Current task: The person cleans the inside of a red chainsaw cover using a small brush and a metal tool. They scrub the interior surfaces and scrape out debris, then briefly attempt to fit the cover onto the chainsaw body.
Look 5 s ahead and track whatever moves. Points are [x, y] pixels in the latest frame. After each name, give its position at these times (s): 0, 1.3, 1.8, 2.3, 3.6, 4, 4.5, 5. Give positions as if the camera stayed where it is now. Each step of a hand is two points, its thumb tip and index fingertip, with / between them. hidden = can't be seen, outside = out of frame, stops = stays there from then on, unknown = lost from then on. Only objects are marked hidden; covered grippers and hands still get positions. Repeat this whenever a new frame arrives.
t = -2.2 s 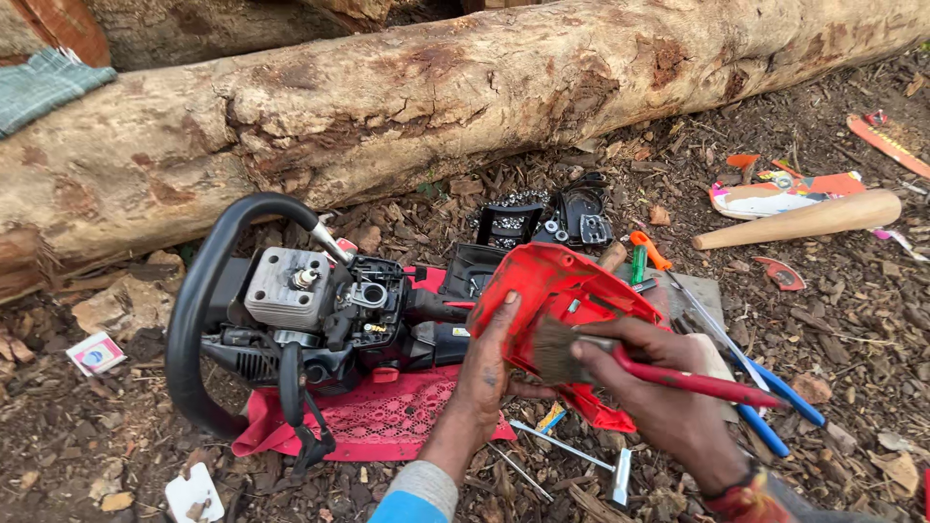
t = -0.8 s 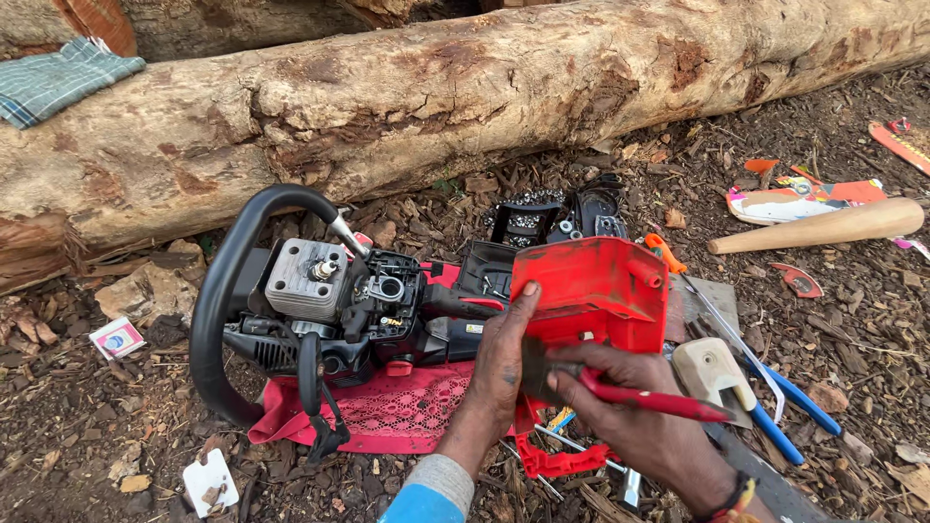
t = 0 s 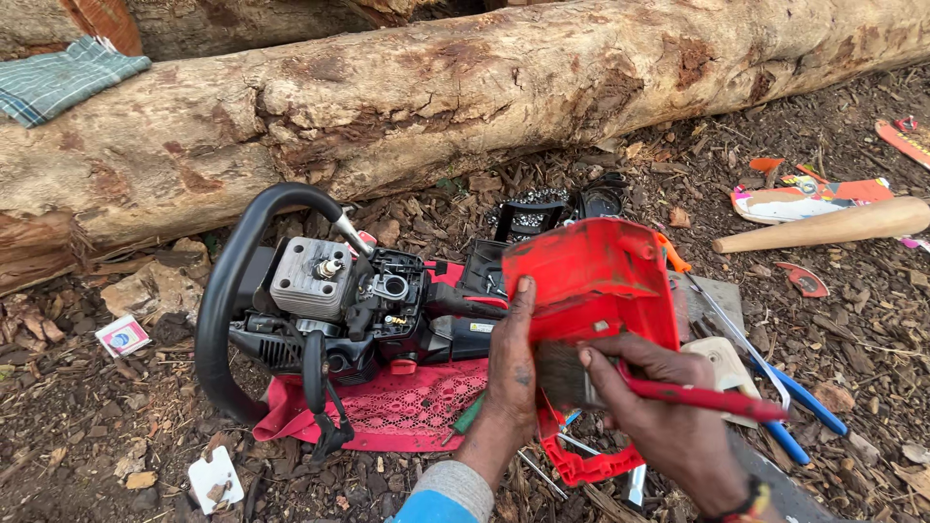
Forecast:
red chainsaw cover: [593, 312] [577, 309] [580, 310] [496, 276] [525, 290] [589, 310] [589, 314] [602, 318]
red-handled paintbrush: [639, 386] [635, 390] [632, 387] [669, 347] [554, 367] [660, 399] [629, 388] [629, 388]
left hand: [517, 281]/[573, 284] [492, 283]/[550, 276] [506, 284]/[554, 281] [424, 257]/[466, 246] [453, 281]/[486, 259] [517, 303]/[540, 284] [516, 314]/[532, 284] [531, 316]/[556, 291]
right hand: [592, 356]/[589, 346] [579, 365]/[578, 346] [576, 361]/[577, 338] [633, 320]/[628, 325] [567, 393]/[549, 353] [555, 407]/[536, 381] [562, 425]/[541, 396] [567, 418]/[553, 409]

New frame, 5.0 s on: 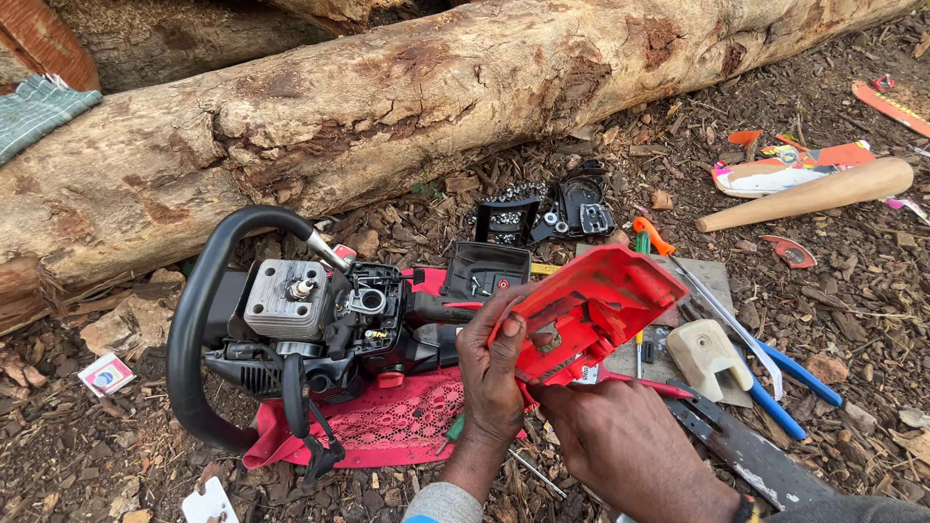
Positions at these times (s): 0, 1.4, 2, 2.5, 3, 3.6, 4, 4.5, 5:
red chainsaw cover: [584, 312] [586, 312] [587, 314] [578, 306] [570, 303] [524, 298] [522, 338] [499, 287] [501, 283]
metal T-shaped socket wrench: hidden hidden [600, 427] [598, 430] [577, 442] [628, 382] [654, 355] [597, 384] [583, 371]
left hand: [512, 317]/[537, 288] [512, 320]/[536, 293] [509, 313]/[542, 286] [498, 311]/[538, 290] [488, 311]/[530, 289] [483, 273]/[498, 282] [482, 290]/[504, 297] [430, 255]/[469, 245] [445, 255]/[466, 243]
right hand: [561, 415]/[547, 406] [553, 426]/[532, 389] [550, 387]/[536, 362] [551, 378]/[533, 366] [532, 386]/[521, 368] [613, 334]/[601, 313] [676, 307]/[611, 323] [569, 412]/[556, 401] [575, 418]/[563, 403]

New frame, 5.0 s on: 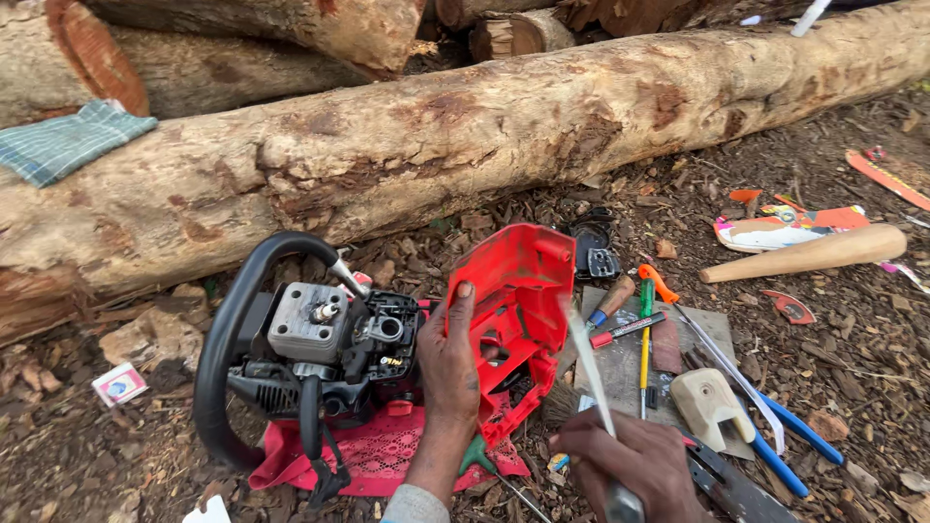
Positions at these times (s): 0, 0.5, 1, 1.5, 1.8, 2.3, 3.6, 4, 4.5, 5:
metal T-shaped socket wrench: [602, 407] [584, 379] [560, 391] [572, 384] [577, 382] [584, 379] [544, 412] [558, 395] [549, 401] [540, 418]
left hand: [460, 289]/[479, 279] [461, 290]/[478, 273] [461, 290]/[485, 274] [445, 291]/[462, 269] [442, 292]/[462, 272] [438, 290]/[459, 270] [443, 300]/[467, 281] [441, 301]/[464, 283] [435, 308]/[464, 286] [441, 309]/[465, 288]
right hand: [578, 458]/[568, 442] [576, 400]/[567, 365] [567, 410]/[556, 384] [582, 401]/[570, 378] [588, 395]/[577, 373] [594, 396]/[586, 374] [556, 426]/[542, 394] [566, 421]/[558, 390] [570, 423]/[554, 404] [560, 442]/[543, 412]

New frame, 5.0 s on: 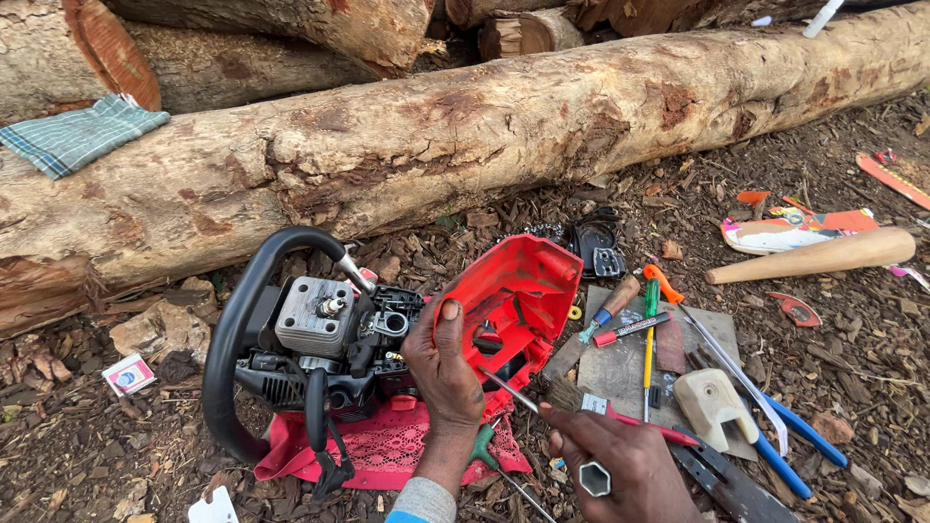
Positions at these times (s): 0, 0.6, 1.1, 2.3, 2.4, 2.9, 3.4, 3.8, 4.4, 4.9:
red chainsaw cover: [511, 315] [512, 315] [522, 312] [538, 321] [524, 324] [503, 309] [492, 308] [509, 317] [525, 329] [536, 332]
metal T-shaped socket wrench: [543, 415] [544, 410] [552, 399] [542, 404] [531, 414] [536, 411] [572, 371] [584, 390] [606, 387] [596, 385]
left hand: [447, 305]/[471, 285] [447, 307]/[469, 287] [462, 297]/[482, 287] [485, 304]/[501, 299] [453, 301]/[480, 283] [430, 297]/[459, 277] [415, 295]/[447, 273] [439, 298]/[471, 282] [459, 302]/[493, 292] [482, 297]/[509, 291]
right hand: [563, 440]/[546, 409] [577, 445]/[549, 406] [608, 477]/[551, 389] [593, 476]/[544, 399] [588, 489]/[536, 411] [599, 479]/[538, 394] [590, 411]/[574, 367] [593, 419]/[582, 386] [614, 418]/[607, 381] [610, 416]/[599, 376]

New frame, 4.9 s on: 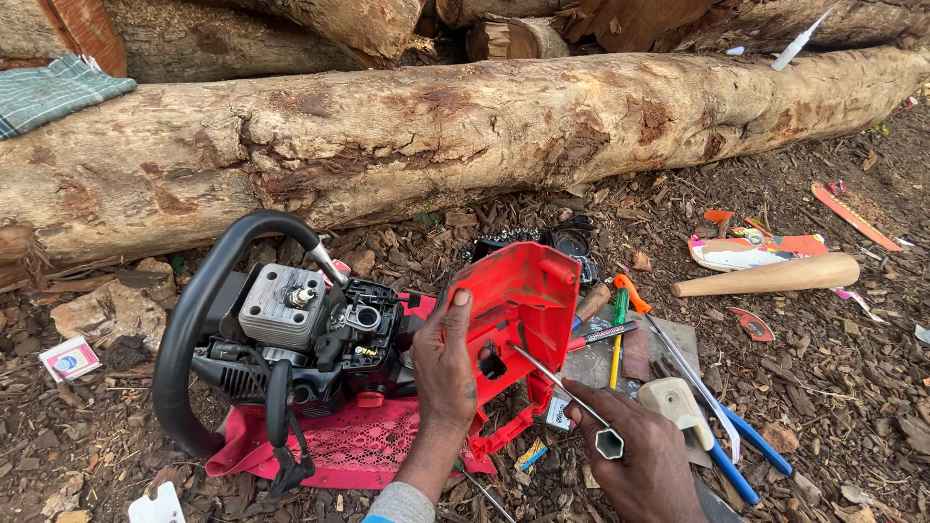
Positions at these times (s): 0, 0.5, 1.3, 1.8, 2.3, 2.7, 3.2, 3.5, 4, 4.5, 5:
red chainsaw cover: [509, 334] [506, 324] [511, 327] [514, 331] [512, 327] [510, 329] [506, 326] [492, 324] [501, 325] [499, 319] [501, 326]
metal T-shaped socket wrench: [564, 389] [586, 391] [585, 388] [580, 393] [579, 390] [575, 391] [575, 391] [582, 387] stops
left hand: [457, 296]/[484, 292] [452, 289]/[472, 284] [454, 294]/[473, 282] [457, 298]/[477, 288] [455, 295]/[474, 281] [450, 298]/[471, 285] [442, 298]/[468, 288] [422, 294]/[457, 286] [434, 296]/[465, 294] [427, 297]/[461, 292] [434, 300]/[460, 285]
right hand: [575, 420]/[567, 380] [591, 414]/[587, 379] [591, 405]/[587, 386] [591, 410]/[584, 389] [586, 409]/[583, 389] [582, 404]/[578, 384] [581, 407]/[580, 389] [589, 400]/[583, 385] [597, 401]/[584, 383] stops

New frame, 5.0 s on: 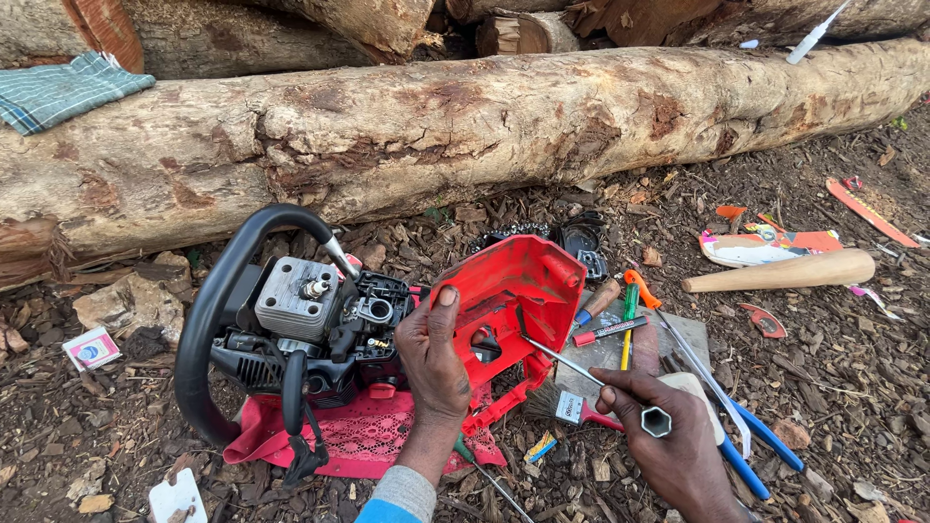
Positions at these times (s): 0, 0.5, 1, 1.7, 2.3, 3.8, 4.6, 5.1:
red chainsaw cover: [511, 320] [495, 313] [518, 319] [525, 305] [523, 306] [527, 324] [539, 307] [536, 316]
metal T-shaped socket wrench: [596, 381] [571, 377] [604, 383] [596, 381] [598, 382] [581, 399] [599, 384] [588, 392]
left hand: [445, 293]/[471, 278] [426, 292]/[468, 284] [454, 289]/[479, 278] [469, 288]/[489, 284] [467, 283]/[485, 288] [459, 301]/[484, 288] [499, 290]/[502, 290] [487, 291]/[496, 290]
right hand: [608, 398]/[597, 373] [593, 429]/[578, 363] [614, 393]/[596, 381] [605, 398]/[601, 377] [606, 393]/[597, 371] [601, 395]/[586, 391] [607, 389]/[598, 380] [591, 396]/[581, 386]

